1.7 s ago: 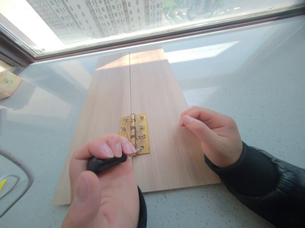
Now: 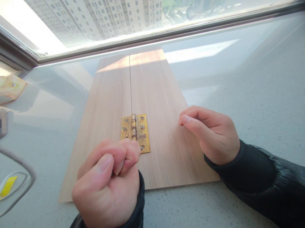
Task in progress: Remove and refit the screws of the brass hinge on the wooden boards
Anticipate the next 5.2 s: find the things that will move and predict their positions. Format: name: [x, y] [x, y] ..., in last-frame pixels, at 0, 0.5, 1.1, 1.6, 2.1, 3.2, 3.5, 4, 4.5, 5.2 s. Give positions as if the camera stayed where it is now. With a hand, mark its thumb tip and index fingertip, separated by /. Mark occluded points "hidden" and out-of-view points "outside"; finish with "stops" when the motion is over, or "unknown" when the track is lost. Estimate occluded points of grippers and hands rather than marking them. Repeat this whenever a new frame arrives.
black-handled screwdriver: [121, 173] [123, 171] hidden hidden [119, 160] [117, 160] [116, 160] [118, 162] [120, 163] [122, 186]
left hand: [121, 128]/[110, 178] [107, 131]/[128, 172] [153, 137]/[109, 172] [149, 151]/[116, 192] [92, 146]/[99, 138] [120, 132]/[119, 176] [137, 115]/[125, 162] unknown

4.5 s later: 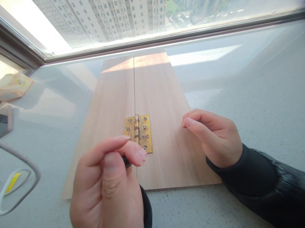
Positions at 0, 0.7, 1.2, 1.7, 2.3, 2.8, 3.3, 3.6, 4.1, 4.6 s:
black-handled screwdriver: [126, 162] [130, 183] [117, 157] [115, 166] [113, 178] [125, 165] [142, 184] [125, 160] hidden hidden

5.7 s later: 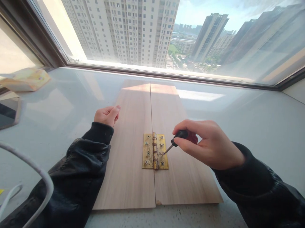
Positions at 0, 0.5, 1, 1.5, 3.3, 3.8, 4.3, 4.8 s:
black-handled screwdriver: [177, 140] [179, 139] [175, 141] [173, 147] hidden [179, 147] [177, 150] [177, 148]
right hand: [177, 137]/[176, 138] [180, 135]/[179, 137] [177, 137]/[176, 138] [177, 150]/[169, 145] unknown

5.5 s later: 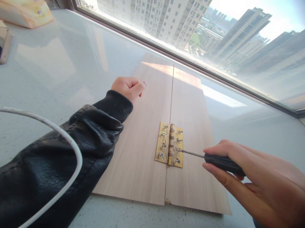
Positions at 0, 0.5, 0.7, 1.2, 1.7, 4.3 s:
right hand: [206, 167]/[208, 160] [203, 165]/[205, 157] [202, 163]/[207, 159] [205, 159]/[214, 153] [196, 150]/[209, 157] [194, 155]/[228, 174]

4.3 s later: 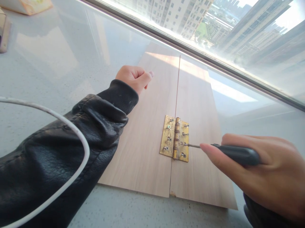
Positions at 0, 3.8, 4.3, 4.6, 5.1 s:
black-handled screwdriver: [224, 151] [210, 148] [213, 143] [215, 140] [217, 135]
right hand: [204, 149]/[240, 170] [203, 143]/[211, 157] unknown

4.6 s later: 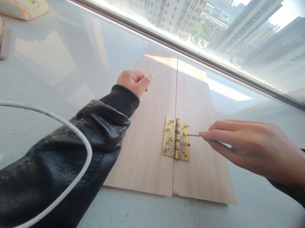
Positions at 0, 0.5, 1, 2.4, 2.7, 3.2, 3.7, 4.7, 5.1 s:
black-handled screwdriver: [214, 139] [216, 134] [195, 135] [187, 135] [191, 134] [217, 139] [219, 122] [210, 115] hidden
left hand: [153, 77]/[146, 91] [153, 78]/[146, 92] [153, 77]/[145, 91] [147, 77]/[139, 88] [148, 76]/[139, 87] [149, 77]/[143, 90] [150, 77]/[144, 91] [143, 87]/[138, 96] [143, 87]/[139, 96]

